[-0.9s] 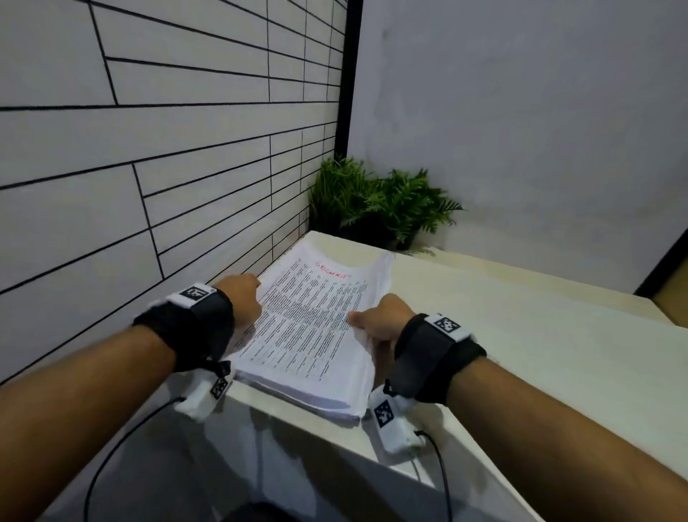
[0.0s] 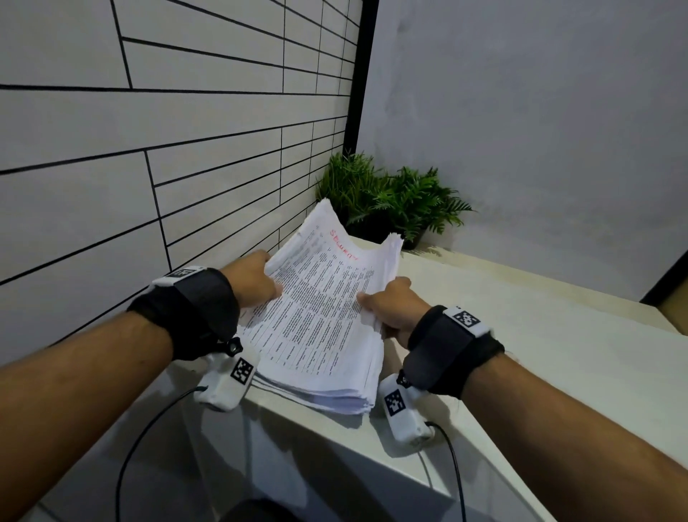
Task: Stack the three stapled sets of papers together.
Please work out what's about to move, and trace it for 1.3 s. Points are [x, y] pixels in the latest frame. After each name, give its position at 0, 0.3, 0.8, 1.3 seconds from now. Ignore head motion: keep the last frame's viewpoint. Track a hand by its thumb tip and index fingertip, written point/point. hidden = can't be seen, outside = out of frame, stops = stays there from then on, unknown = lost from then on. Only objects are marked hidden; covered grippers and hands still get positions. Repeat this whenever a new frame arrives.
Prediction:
stack of printed papers with red heading: [320, 310] [329, 234] [330, 265] [330, 274]
left hand: [283, 287]/[277, 268] [283, 232]/[272, 211] [288, 261]/[272, 258] [286, 270]/[277, 257]
right hand: [358, 292]/[393, 286] [373, 232]/[398, 221] [365, 282]/[370, 282] [360, 285]/[365, 294]

